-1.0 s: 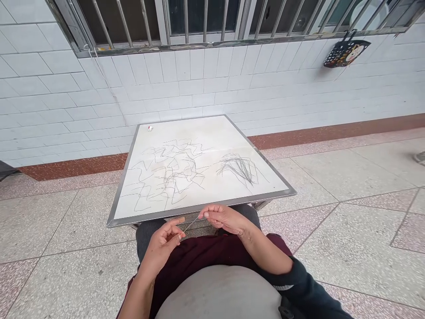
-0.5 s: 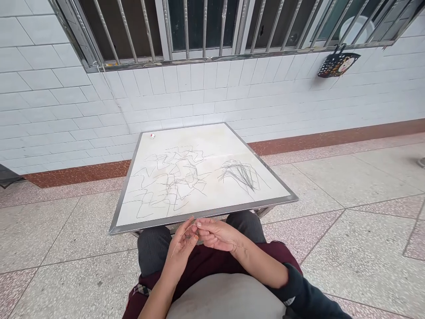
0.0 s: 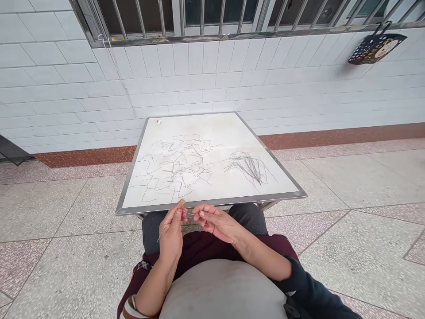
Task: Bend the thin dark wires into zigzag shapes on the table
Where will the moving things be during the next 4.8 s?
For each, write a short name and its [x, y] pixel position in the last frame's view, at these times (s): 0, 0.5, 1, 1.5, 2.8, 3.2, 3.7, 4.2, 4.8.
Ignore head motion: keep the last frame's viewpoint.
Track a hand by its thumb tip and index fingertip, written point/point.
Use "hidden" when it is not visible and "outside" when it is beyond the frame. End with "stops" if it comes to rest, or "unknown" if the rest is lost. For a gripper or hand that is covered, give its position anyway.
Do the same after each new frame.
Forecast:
thin dark wire: [185, 212] [183, 207] [185, 207] [183, 208] [191, 220] [191, 220] stops
left hand: [180, 210]/[183, 202] [178, 208]/[174, 201] [180, 209]/[178, 204] [182, 211]/[181, 205] [192, 216]/[190, 205] [191, 217]/[189, 205] [193, 218]/[191, 204] [193, 215]/[191, 203] [201, 221]/[199, 212]
right hand: [200, 213]/[195, 213] [200, 209]/[198, 210] [200, 208]/[199, 209] [198, 212]/[197, 214] [198, 220]/[197, 222] [198, 221]/[197, 222] [196, 219]/[197, 222] [200, 212]/[198, 216] [204, 214]/[201, 216]

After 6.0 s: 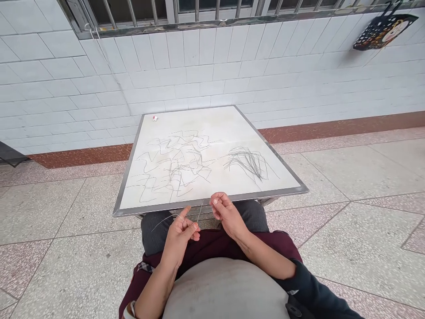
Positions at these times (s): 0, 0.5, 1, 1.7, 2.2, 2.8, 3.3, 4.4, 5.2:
thin dark wire: [193, 224] [189, 217] [191, 209] [196, 204] [200, 203] [198, 204] [192, 202] [179, 161] hidden
left hand: [198, 223]/[190, 206] [204, 221]/[193, 200] [185, 214]/[183, 204] [188, 212]/[193, 204] [192, 219]/[197, 208] [188, 216]/[191, 208] [175, 202]/[180, 199] [167, 168]/[173, 161] [192, 223]/[197, 213]
right hand: [213, 202]/[211, 200] [195, 217]/[195, 217] [202, 209]/[204, 210] [208, 206]/[203, 201] [210, 206]/[204, 202] [212, 204]/[207, 199] [217, 198]/[212, 201] [204, 191]/[198, 194] [225, 172]/[219, 172]

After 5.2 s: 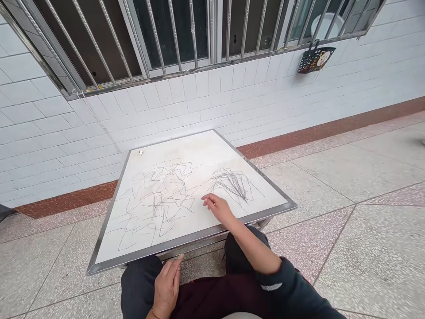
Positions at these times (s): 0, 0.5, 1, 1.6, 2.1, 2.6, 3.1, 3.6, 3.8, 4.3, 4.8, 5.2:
thin dark wire: hidden hidden [229, 190] [190, 217] [190, 252] [182, 261] [174, 260] [165, 265] [166, 265] [172, 257] [174, 256] [172, 260]
left hand: [178, 269]/[182, 255] [185, 274]/[190, 260] [184, 274]/[189, 260] [183, 224]/[182, 212] [173, 234]/[173, 229] [166, 241]/[167, 236] [165, 243]/[164, 236] [149, 246]/[147, 243] [146, 246]/[145, 242] [166, 245]/[164, 238] [167, 248]/[167, 240] [168, 250]/[168, 242]
right hand: [206, 201]/[202, 202] [226, 190]/[226, 191] [232, 194]/[230, 194] [188, 214]/[188, 215] [181, 242]/[182, 244] [175, 254]/[176, 254] [173, 258]/[176, 259] [172, 270]/[174, 274] [177, 257]/[175, 267] [174, 260]/[175, 259] [176, 261]/[174, 259] [173, 263]/[174, 261]

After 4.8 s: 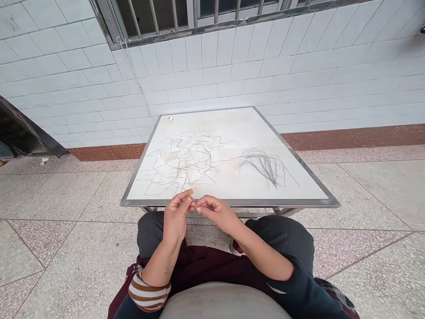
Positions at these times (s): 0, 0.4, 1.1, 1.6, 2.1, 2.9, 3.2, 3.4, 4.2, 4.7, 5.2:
thin dark wire: [196, 206] [194, 209] [194, 208] [197, 208] [198, 208] [199, 204] [198, 203] [201, 202] [202, 208] [202, 206] [198, 174]
left hand: [191, 198]/[191, 193] [192, 200]/[192, 195] [195, 203]/[193, 195] [197, 204]/[197, 196] [201, 208]/[200, 199] [193, 203]/[192, 195] [194, 203]/[191, 195] [196, 203]/[196, 195] [204, 211]/[201, 198] [202, 208]/[198, 195] [198, 169]/[197, 170]
right hand: [197, 210]/[196, 210] [195, 211]/[195, 211] [201, 214]/[195, 216] [202, 215]/[197, 218] [202, 216]/[202, 220] [202, 202]/[201, 204] [203, 202]/[202, 205] [205, 200]/[204, 203] [204, 201]/[205, 205] [210, 194]/[209, 199] [220, 185]/[216, 189]

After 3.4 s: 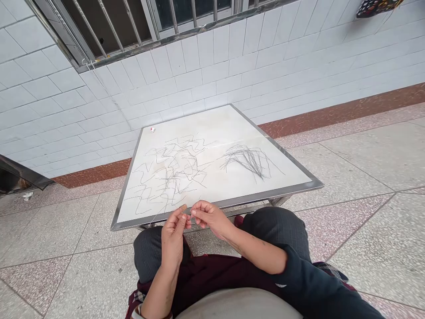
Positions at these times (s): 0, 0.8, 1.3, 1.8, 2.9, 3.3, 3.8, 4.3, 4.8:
thin dark wire: [190, 214] [192, 219] [192, 216] [185, 183] [179, 175] hidden hidden hidden hidden
left hand: [185, 216]/[184, 206] [195, 222]/[191, 208] [192, 218]/[188, 205] [184, 178]/[184, 179] [179, 175]/[177, 175] [178, 185]/[180, 185] [195, 216]/[196, 213] [199, 218]/[201, 216] [200, 221]/[202, 220]
right hand: [192, 211]/[193, 213] [193, 212]/[196, 215] [198, 203]/[198, 207] [207, 191]/[205, 195] [209, 190]/[207, 194] [217, 183]/[214, 185] [241, 160]/[239, 162] [245, 162]/[245, 163] [247, 161]/[246, 163]

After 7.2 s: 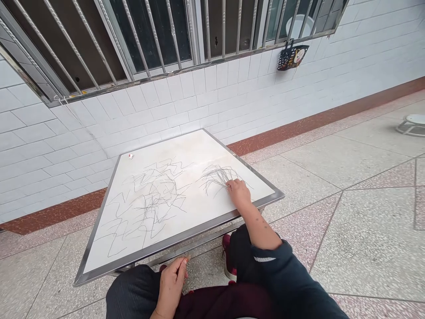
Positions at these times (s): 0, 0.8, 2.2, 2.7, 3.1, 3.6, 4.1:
thin dark wire: [227, 183] [225, 183] [173, 249] [169, 257] [166, 262] stops
left hand: [185, 262]/[189, 260] [186, 262]/[190, 262] [160, 250]/[163, 237] [163, 252]/[159, 241] [159, 255]/[155, 242] [161, 255]/[157, 243] [163, 257]/[159, 242]
right hand: [230, 187]/[228, 186] [227, 185]/[226, 186] [175, 247]/[171, 247] [170, 259]/[171, 257] [169, 263]/[169, 262] [169, 264]/[170, 263] [170, 266]/[171, 267]

